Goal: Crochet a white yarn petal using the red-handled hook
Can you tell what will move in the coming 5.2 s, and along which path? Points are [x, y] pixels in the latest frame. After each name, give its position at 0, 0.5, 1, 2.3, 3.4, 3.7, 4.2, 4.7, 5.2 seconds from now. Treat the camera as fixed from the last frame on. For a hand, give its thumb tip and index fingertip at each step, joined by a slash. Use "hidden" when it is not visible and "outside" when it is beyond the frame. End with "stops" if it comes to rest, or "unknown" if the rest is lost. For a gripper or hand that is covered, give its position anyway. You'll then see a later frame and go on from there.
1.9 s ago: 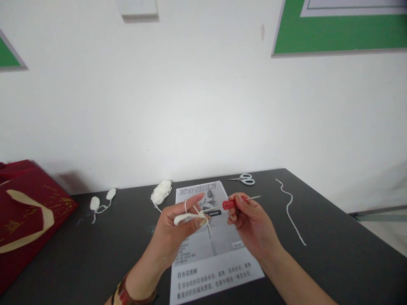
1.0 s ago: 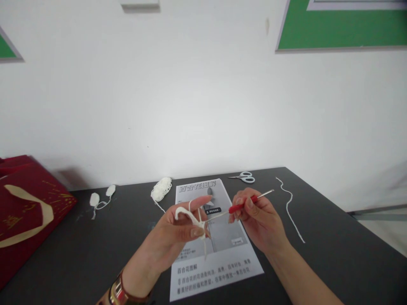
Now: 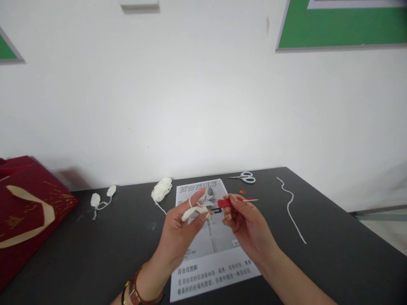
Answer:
red-handled crochet hook: [226, 203] [224, 206] [226, 204] [239, 209] [229, 203] [231, 221] [228, 208] [232, 208] [238, 207]
white crocheted yarn petal: [193, 211] [197, 215] [199, 214] [186, 216] [196, 213] [197, 213] [196, 211] [197, 221] [197, 223]
left hand: [208, 214]/[203, 190] [207, 213]/[209, 197] [209, 211]/[205, 203] [196, 224]/[203, 196] [209, 210]/[202, 190] [208, 209]/[200, 188] [206, 210]/[204, 191] [213, 228]/[212, 203] [213, 229]/[212, 205]
right hand: [231, 196]/[227, 198] [228, 198]/[224, 202] [229, 198]/[224, 201] [245, 207]/[239, 208] [230, 199]/[225, 200] [222, 218]/[214, 212] [227, 207]/[223, 204] [236, 198]/[233, 206] [241, 198]/[238, 207]

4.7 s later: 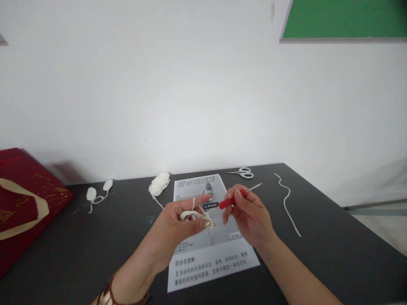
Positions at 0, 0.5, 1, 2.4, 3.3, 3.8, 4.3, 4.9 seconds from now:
red-handled crochet hook: [230, 201] [237, 200] [241, 207] [216, 222] [223, 220] [240, 202] [222, 196] [219, 197]
white crocheted yarn petal: [195, 214] [194, 216] [192, 215] [201, 199] [197, 200] [197, 210] [192, 199] [189, 199]
left hand: [211, 220]/[210, 196] [211, 222]/[210, 199] [209, 215]/[208, 198] [200, 202]/[191, 179] [198, 200]/[196, 196] [200, 214]/[202, 203] [200, 201]/[199, 187] [199, 198]/[198, 181]
right hand: [235, 192]/[231, 199] [240, 192]/[236, 200] [241, 203]/[233, 211] [220, 229]/[208, 224] [223, 223]/[212, 219] [237, 198]/[233, 205] [226, 190]/[221, 192] [222, 191]/[217, 194]

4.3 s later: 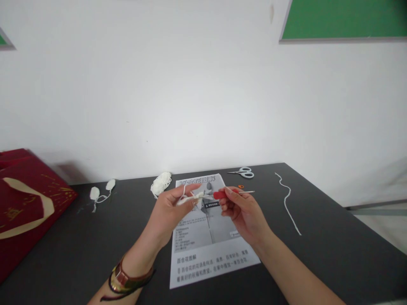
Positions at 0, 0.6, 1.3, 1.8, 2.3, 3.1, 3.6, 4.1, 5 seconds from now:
left hand: [200, 199]/[200, 186] [199, 197]/[199, 180] [198, 196]/[194, 179] [201, 199]/[198, 182] [202, 198]/[201, 188] [203, 198]/[197, 179] stops

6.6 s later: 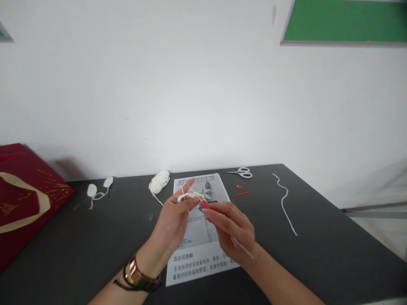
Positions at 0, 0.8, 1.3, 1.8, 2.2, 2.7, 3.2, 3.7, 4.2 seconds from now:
red-handled crochet hook: [213, 215] [230, 199] [235, 201] [234, 194] [221, 193] [218, 195] [213, 211] [229, 198] [233, 198]
white crocheted yarn petal: [191, 196] [185, 196] [184, 196] [188, 204] [196, 200] [193, 201] [191, 198] [186, 199] [184, 203]
left hand: [200, 196]/[194, 178] [194, 201]/[194, 181] [192, 207]/[194, 188] [198, 210]/[199, 196] [205, 206]/[208, 190] [203, 201]/[200, 182] [199, 196]/[193, 179] [193, 201]/[194, 178] [189, 209]/[197, 184]
right hand: [216, 222]/[205, 215] [229, 198]/[225, 195] [232, 201]/[229, 199] [237, 188]/[232, 191] [225, 189]/[221, 190] [222, 190]/[218, 191] [213, 217]/[205, 208] [231, 198]/[226, 196] [236, 197]/[230, 198]

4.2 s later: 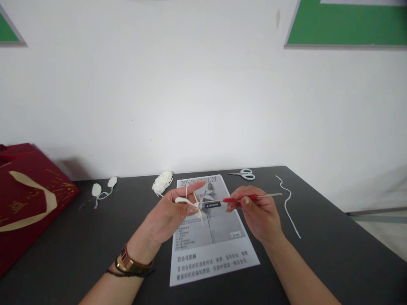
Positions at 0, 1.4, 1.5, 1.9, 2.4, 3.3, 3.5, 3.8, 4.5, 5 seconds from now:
red-handled crochet hook: [240, 198] [225, 195] [227, 195] [230, 202] [227, 199] [238, 201] [240, 202] [241, 205] [236, 221] [232, 217]
white crocheted yarn petal: [190, 202] [205, 203] [206, 203] [208, 199] [207, 198] [212, 228] [212, 230] [211, 232] [204, 216] [208, 201]
left hand: [196, 209]/[202, 184] [209, 204]/[208, 189] [208, 203]/[205, 184] [209, 201]/[203, 179] [206, 200]/[198, 176] [209, 228]/[215, 201] [209, 231]/[216, 205] [209, 233]/[216, 210] [207, 217]/[209, 208] [207, 211]/[207, 191]
right hand: [242, 198]/[237, 198] [229, 190]/[224, 192] [230, 190]/[224, 192] [224, 202]/[218, 197] [227, 200]/[223, 195] [241, 192]/[238, 201] [243, 194]/[240, 203] [243, 196]/[239, 205] [228, 221]/[222, 223] [226, 217]/[219, 212]

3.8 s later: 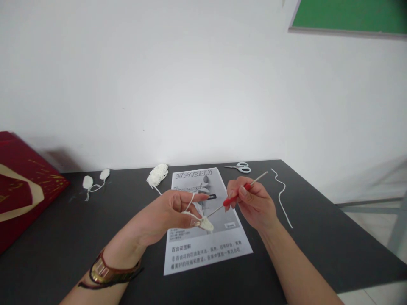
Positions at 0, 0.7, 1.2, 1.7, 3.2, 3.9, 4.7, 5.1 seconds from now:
red-handled crochet hook: [237, 196] [231, 212] [227, 209] [216, 220] [227, 193] [213, 211] [239, 193] [240, 193]
white crocheted yarn petal: [205, 224] [199, 208] [202, 193] [200, 193] [196, 186] [197, 184] [201, 196] [201, 206]
left hand: [202, 224]/[211, 201] [202, 208]/[204, 199] [201, 203]/[202, 182] [204, 195]/[204, 183] [196, 189]/[192, 171] [194, 188]/[189, 176] [199, 201]/[197, 204] [200, 208]/[196, 210]
right hand: [239, 187]/[234, 197] [223, 212]/[217, 214] [221, 208]/[214, 204] [211, 226]/[201, 221] [221, 194]/[218, 191] [214, 221]/[203, 210] [238, 189]/[231, 193] [242, 188]/[235, 193]

